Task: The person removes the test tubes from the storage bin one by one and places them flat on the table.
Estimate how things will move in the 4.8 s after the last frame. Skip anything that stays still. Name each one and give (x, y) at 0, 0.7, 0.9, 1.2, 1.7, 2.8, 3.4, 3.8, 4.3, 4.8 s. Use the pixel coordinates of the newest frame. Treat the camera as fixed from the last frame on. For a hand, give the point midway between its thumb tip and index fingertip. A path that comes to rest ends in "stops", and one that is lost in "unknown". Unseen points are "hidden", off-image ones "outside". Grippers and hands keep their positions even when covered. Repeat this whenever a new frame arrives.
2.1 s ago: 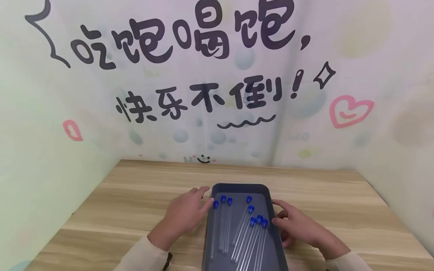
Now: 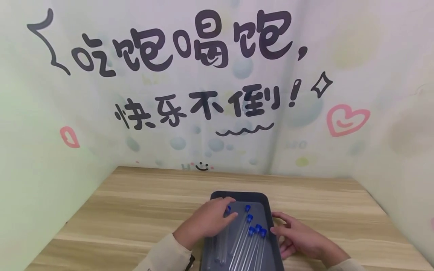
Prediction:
clear test tube with blue cap: (226, 235) (228, 235) (230, 236) (232, 236) (234, 238) (233, 239) (233, 237) (233, 236) (235, 231) (234, 222)
left hand: (236, 208) (238, 213) (239, 214) (240, 215) (241, 215) (243, 220) (240, 219) (240, 216) (241, 213) (239, 202)

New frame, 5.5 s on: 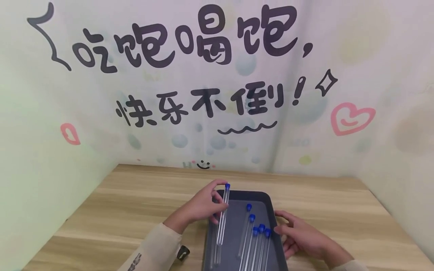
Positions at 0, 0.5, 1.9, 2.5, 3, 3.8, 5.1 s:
clear test tube with blue cap: (223, 215) (213, 211) (208, 217) (204, 221) (210, 219) stops
left hand: (228, 193) (216, 191) (211, 201) (209, 204) (209, 199) (241, 202) (275, 191)

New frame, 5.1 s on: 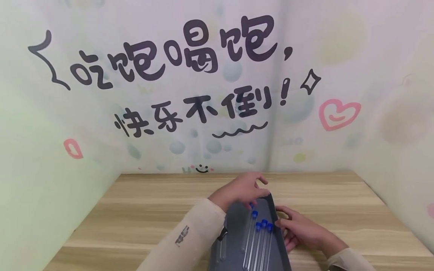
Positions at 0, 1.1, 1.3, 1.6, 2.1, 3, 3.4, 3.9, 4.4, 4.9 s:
clear test tube with blue cap: (248, 228) (248, 230) (248, 231) (247, 230) (247, 229) (246, 224) (244, 218) (234, 210) (213, 208) (201, 208)
left hand: (267, 189) (253, 211) (253, 212) (253, 212) (254, 211) (254, 207) (252, 201) (242, 192) (221, 191) (209, 191)

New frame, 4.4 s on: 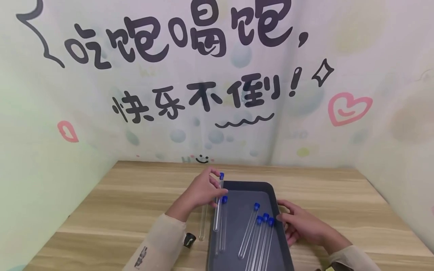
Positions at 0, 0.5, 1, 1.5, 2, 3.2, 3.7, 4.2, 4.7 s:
clear test tube with blue cap: (218, 202) (204, 200) (194, 201) (191, 208) (196, 209) (199, 210) stops
left hand: (223, 184) (211, 184) (204, 186) (204, 191) (205, 193) (206, 190) (224, 190) (243, 207) (253, 224)

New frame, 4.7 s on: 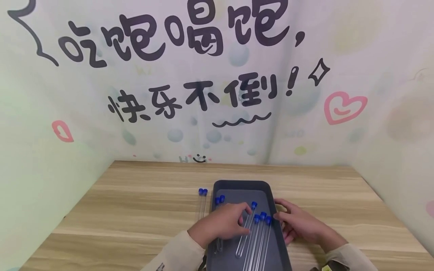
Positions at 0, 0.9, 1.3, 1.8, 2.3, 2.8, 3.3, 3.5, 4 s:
clear test tube with blue cap: (246, 230) (243, 228) (243, 228) (243, 223) (240, 212) (229, 198) (214, 198) (206, 198) (193, 203)
left hand: (251, 223) (247, 222) (246, 223) (244, 217) (242, 203) (232, 190) (216, 189) (209, 188) (196, 190)

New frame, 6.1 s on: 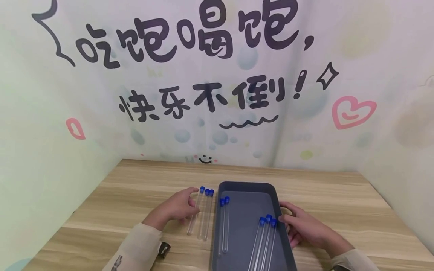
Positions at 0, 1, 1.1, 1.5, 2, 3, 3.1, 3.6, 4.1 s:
clear test tube with blue cap: (227, 226) (227, 226) (227, 226) (227, 226) (228, 226) (241, 227) (241, 227) (238, 225) (238, 224)
left hand: (199, 200) (229, 194) (235, 194) (245, 198) (246, 200) (247, 204) stops

